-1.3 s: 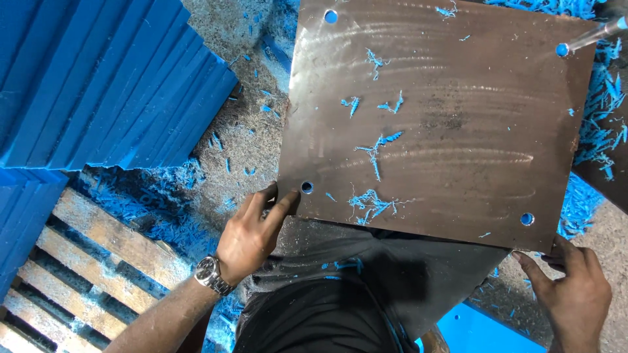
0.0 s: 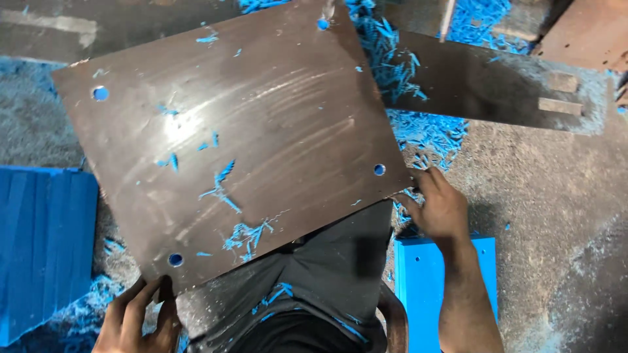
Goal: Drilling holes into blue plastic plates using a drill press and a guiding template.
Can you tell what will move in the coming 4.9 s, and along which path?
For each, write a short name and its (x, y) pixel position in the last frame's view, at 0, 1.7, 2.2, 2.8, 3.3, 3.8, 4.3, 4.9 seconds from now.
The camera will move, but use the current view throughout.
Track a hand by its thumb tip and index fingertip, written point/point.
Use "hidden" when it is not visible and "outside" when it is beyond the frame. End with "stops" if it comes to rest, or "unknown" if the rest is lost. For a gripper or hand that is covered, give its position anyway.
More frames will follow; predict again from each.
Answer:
brown metal template on stacked blue plates: (235, 142) (255, 144) stops
drill press feed handle with black knob: (447, 20) (447, 20) outside outside (491, 6) (486, 11) (480, 15) (475, 17)
left hand: (169, 305)/(157, 284) (316, 70)/(283, 13) (321, 70)/(275, 11) stops

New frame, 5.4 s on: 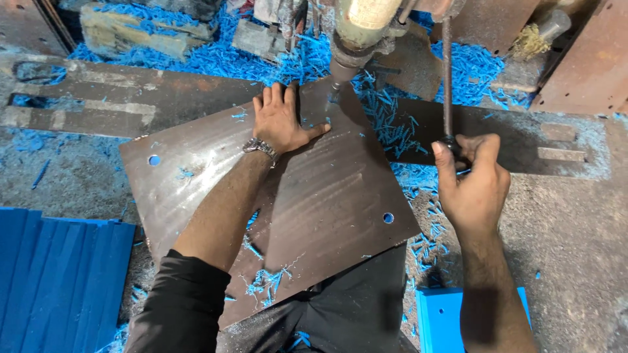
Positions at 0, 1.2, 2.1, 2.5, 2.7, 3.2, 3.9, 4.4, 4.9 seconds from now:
drill press feed handle with black knob: (447, 83) (441, 82) (431, 82) (428, 83) (425, 82) (420, 80) (415, 75) (405, 77) (408, 74)
right hand: (437, 147)/(466, 145) (426, 142)/(449, 141) (415, 139)/(441, 138) (411, 136)/(435, 134) (410, 137)/(433, 134) (402, 130)/(426, 126) (395, 123)/(418, 120) (391, 117)/(411, 115) (390, 110)/(410, 106)

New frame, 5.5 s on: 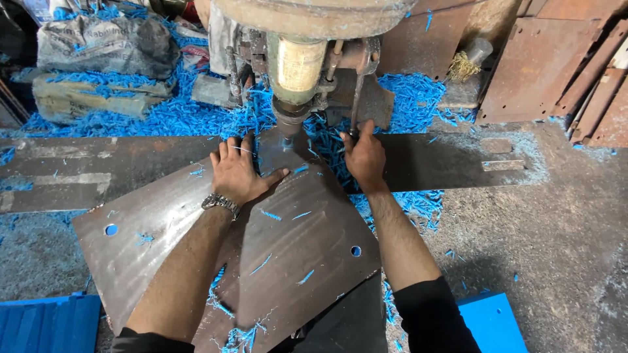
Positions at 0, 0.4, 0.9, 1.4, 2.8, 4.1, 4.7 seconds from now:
drill press feed handle with black knob: (356, 104) (354, 99) (351, 100) (352, 94) (366, 70) (366, 89) (403, 37)
right hand: (342, 135)/(359, 130) (341, 128)/(360, 122) (338, 123)/(355, 117) (339, 111)/(356, 103) (352, 93)/(360, 80) (346, 116)/(364, 97) (454, 8)/outside

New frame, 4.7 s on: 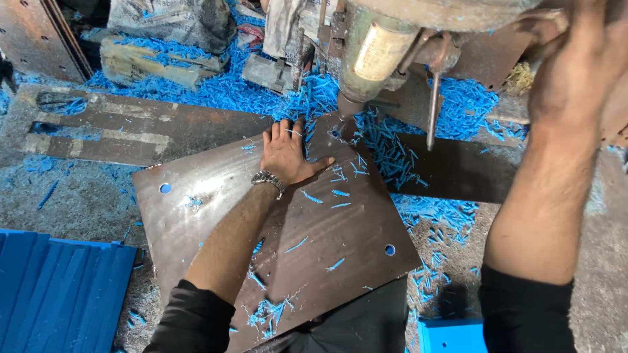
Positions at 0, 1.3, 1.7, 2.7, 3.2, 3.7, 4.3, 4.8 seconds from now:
brown metal template on stacked blue plates: (278, 226) (291, 263) (278, 263) (228, 237) (241, 261) (271, 274) (293, 244) (299, 238)
drill press feed handle with black knob: (496, 29) (438, 113) stops
left hand: (333, 161)/(298, 118) outside/(303, 349) outside/(209, 339) (125, 268)/(124, 265) (144, 265)/(131, 262) (179, 266)/(168, 253) (199, 231)/(196, 225) (205, 222)/(205, 216)
right hand: outside (419, 291)/(424, 294) (400, 300)/(414, 308) (382, 251)/(388, 242) (366, 344)/(382, 313) outside/(404, 350) (408, 337)/(418, 322) (409, 331)/(420, 314)

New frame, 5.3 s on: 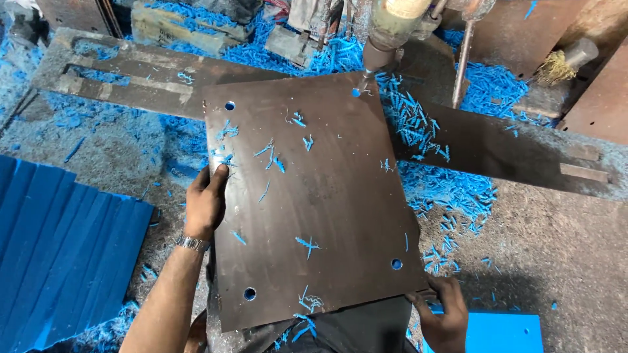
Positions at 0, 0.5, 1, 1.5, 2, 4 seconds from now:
brown metal template on stacked blue plates: (309, 194) (311, 198) (314, 192) (314, 188) (329, 174) (311, 201)
drill press feed handle with black knob: (462, 61) (462, 61) (462, 61) hidden hidden outside
left hand: (223, 171)/(220, 168) (224, 171)/(217, 168) (225, 167)/(225, 165) (226, 173)/(215, 165) (266, 312)/(265, 280) (351, 116)/(312, 81)
right hand: (410, 298)/(425, 283) (410, 302)/(424, 289) (419, 296)/(433, 280) (420, 291)/(432, 276) (436, 286)/(447, 269) outside

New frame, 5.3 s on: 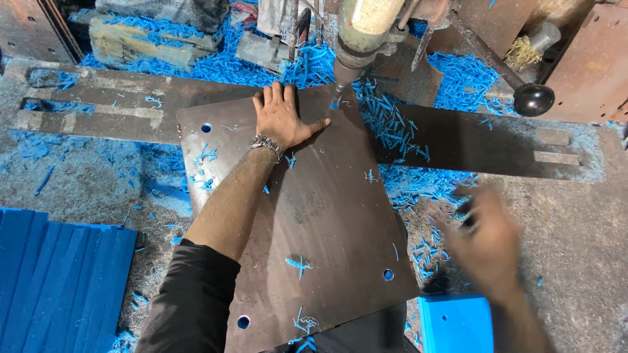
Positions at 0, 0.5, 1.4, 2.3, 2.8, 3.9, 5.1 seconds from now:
drill press feed handle with black knob: (491, 57) (491, 57) (491, 57) (477, 70) (466, 76) (457, 85) (448, 86)
right hand: (430, 220)/(453, 197) (404, 305)/(415, 267) outside/(598, 113) (491, 124)/(514, 121) (474, 139)/(496, 133) (461, 145)/(477, 145) (447, 147)/(462, 144)

